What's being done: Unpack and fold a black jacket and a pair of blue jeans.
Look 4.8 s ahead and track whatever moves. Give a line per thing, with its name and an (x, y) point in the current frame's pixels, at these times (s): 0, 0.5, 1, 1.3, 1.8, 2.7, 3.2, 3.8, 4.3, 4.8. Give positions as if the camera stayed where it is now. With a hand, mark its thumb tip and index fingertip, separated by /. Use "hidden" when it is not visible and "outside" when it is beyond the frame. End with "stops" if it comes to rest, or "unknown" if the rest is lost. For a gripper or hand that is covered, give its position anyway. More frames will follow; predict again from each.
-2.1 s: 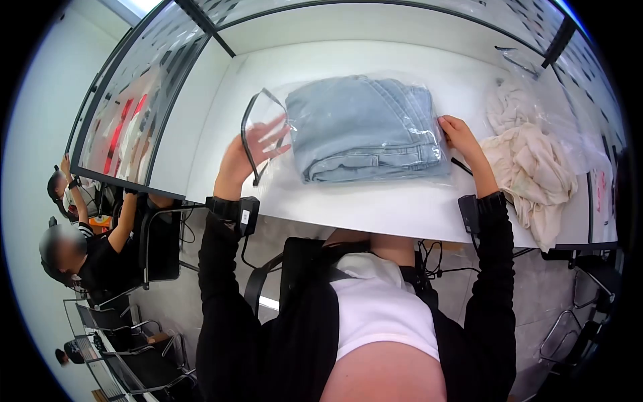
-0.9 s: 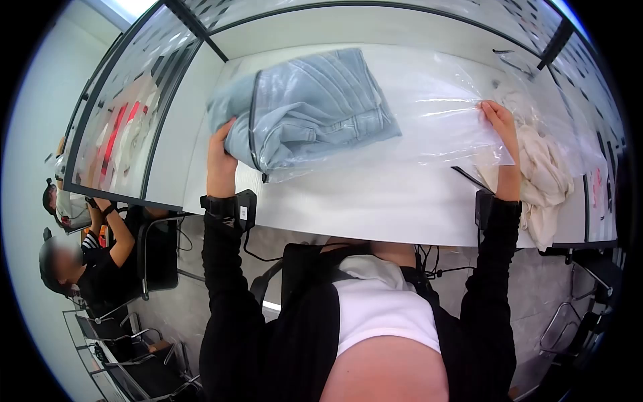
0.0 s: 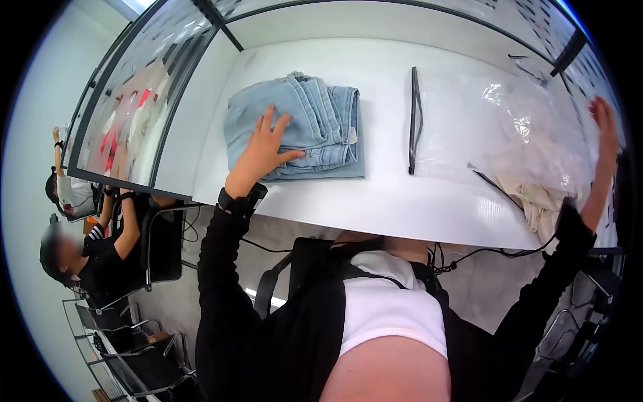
light blue jeans: (295, 128) (291, 129) (300, 120) (296, 132) (301, 140) (321, 144) (354, 79) (377, 121) (380, 120) (411, 122)
left hand: (299, 153)/(290, 118) (278, 132)/(275, 122) (224, 114)/(240, 102) (199, 155)/(204, 150) (260, 169)/(229, 148) (311, 160)/(291, 128) outside (331, 148)/(337, 113) (323, 155)/(310, 135) (247, 108)/(256, 87)
right hand: (595, 103)/(591, 95) (365, 151)/(349, 100) (394, 116)/(384, 82) (420, 131)/(412, 106) (413, 149)/(379, 124) (391, 67)/(383, 57) unknown

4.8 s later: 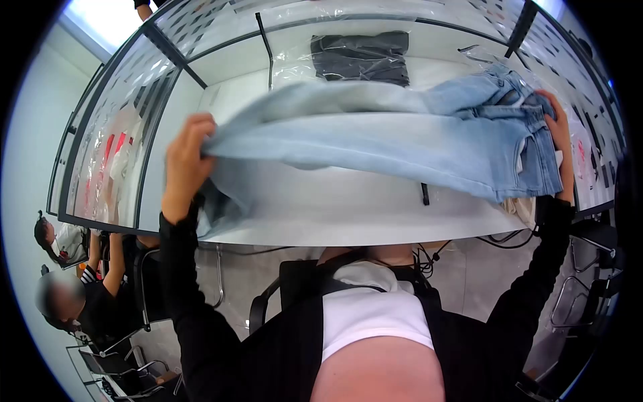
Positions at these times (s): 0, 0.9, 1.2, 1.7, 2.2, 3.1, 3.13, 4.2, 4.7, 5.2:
light blue jeans: (367, 136) (349, 155) (349, 162) (369, 183) (378, 176) (357, 131) (356, 130) (377, 170) (349, 180) (353, 176)
left hand: (208, 149)/(211, 129) (244, 182)/(248, 163) (179, 118)/(189, 95) (201, 60)/(194, 42) (243, 137)/(218, 131) (130, 113)/(124, 105) (132, 114)/(126, 104) (176, 228)/(178, 217) (188, 227)/(187, 214) (190, 227)/(187, 213)
right hand: (547, 120)/(537, 91) (361, 189)/(342, 163) (377, 196)/(358, 187) (449, 235)/(440, 226) (471, 93)/(472, 74) (544, 69)/(548, 58) (546, 69)/(550, 59) (565, 177)/(565, 166) (547, 191)/(548, 168) (538, 187)/(544, 170)

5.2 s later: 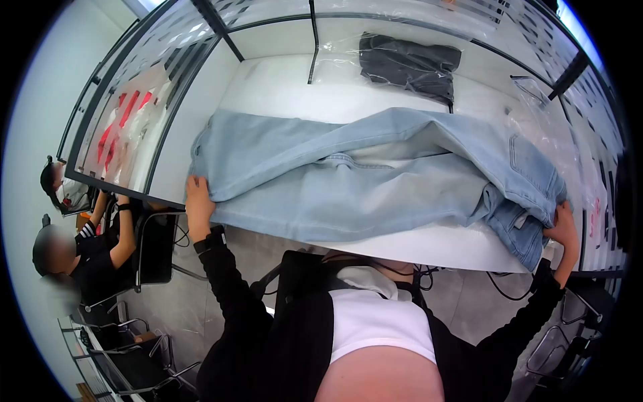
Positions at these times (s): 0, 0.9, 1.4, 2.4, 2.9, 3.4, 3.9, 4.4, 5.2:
light blue jeans: (377, 181) (392, 182) (391, 183) (381, 178) stops
clear plastic zipper bag: (392, 62) (392, 62) (392, 62) (392, 62) (408, 48) (418, 50) (416, 47) (420, 51) (401, 60)
black jacket: (409, 66) (409, 66) (409, 66) (409, 66) (409, 66) (427, 68) (426, 71) (430, 75) (425, 81)
left hand: (204, 199)/(204, 184) (204, 196)/(202, 182) (204, 196)/(203, 182) (309, 35)/(297, 25) (351, 22)/(353, 22) (373, 65)/(371, 59) (351, 49)/(348, 44) (369, 63)/(365, 49) (329, 36)/(331, 43)
right hand: (548, 231)/(556, 217) (547, 232)/(556, 217) (544, 230)/(554, 214) (386, 48)/(396, 41) (400, 48)/(401, 42) (384, 67)/(384, 58) (469, 25)/(470, 23) (442, 23)/(442, 21) (447, 44)/(452, 43)

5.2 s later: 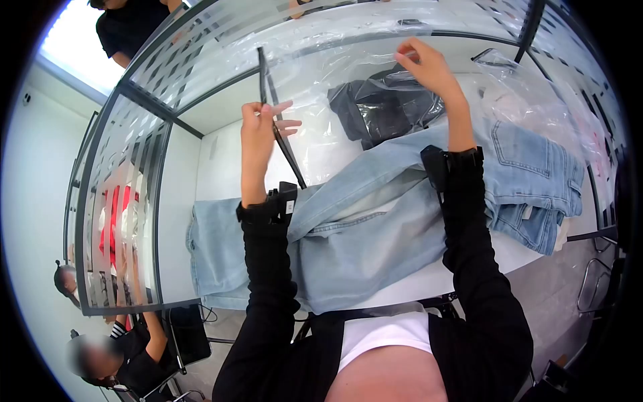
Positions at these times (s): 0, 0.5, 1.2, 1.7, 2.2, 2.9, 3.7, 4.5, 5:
clear plastic zipper bag: (352, 106) (348, 112) (392, 91) (328, 112) (48, 139) hidden hidden hidden hidden
black jacket: (387, 107) (377, 110) (259, 140) (235, 165) (235, 165) (231, 163) (304, 160) hidden hidden
left hand: (267, 104)/(273, 109) (350, 154)/(334, 104) (211, 132)/(200, 130) (355, 138)/(345, 121) (137, 101)/(143, 96) (270, 156)/(265, 142) (267, 118)/(266, 119) unknown
right hand: (397, 55)/(401, 50) (409, 90)/(409, 87) (475, 56)/(475, 61) (352, 111)/(345, 107) (372, 111)/(358, 113) (356, 138)/(361, 134) (350, 154)/(346, 130) unknown

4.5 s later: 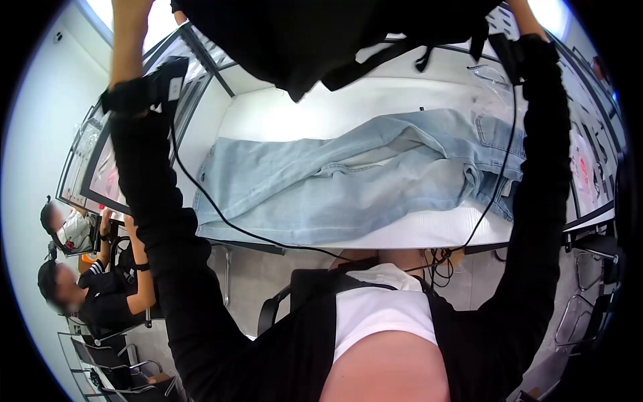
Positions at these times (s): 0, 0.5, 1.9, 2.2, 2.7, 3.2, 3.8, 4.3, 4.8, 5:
black jacket: hidden hidden (354, 171) (362, 163) (359, 148) (348, 4) (357, 164) (359, 165) (362, 161) (366, 158)

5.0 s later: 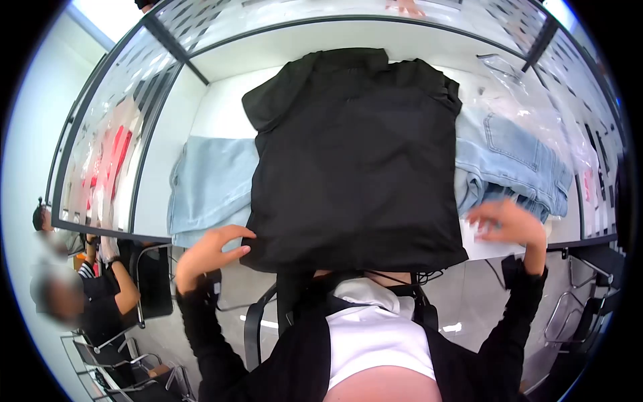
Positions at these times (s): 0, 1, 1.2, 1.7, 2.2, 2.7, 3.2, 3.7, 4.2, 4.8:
black jacket: (354, 163) (357, 161) (358, 157) (361, 158) (355, 162) (328, 129) (159, 11) (138, 90) hidden hidden
left hand: (248, 249)/(252, 236) (288, 81)/(279, 60) (244, 71)/(238, 62) (357, 176)/(373, 159) (345, 183)/(358, 177) (276, 69)/(273, 55) (96, 80)/(88, 83) (120, 56)/(112, 59) (322, 173)/(323, 148) (221, 178)/(199, 162)
right hand: (479, 235)/(471, 216) (439, 81)/(440, 75) (438, 71)/(442, 79) (436, 70)/(437, 79) (439, 74)/(440, 80) (450, 95)/(448, 93) (450, 104)/(446, 104) (451, 105)/(449, 107) (492, 124)/(489, 118) (558, 213)/(560, 212)

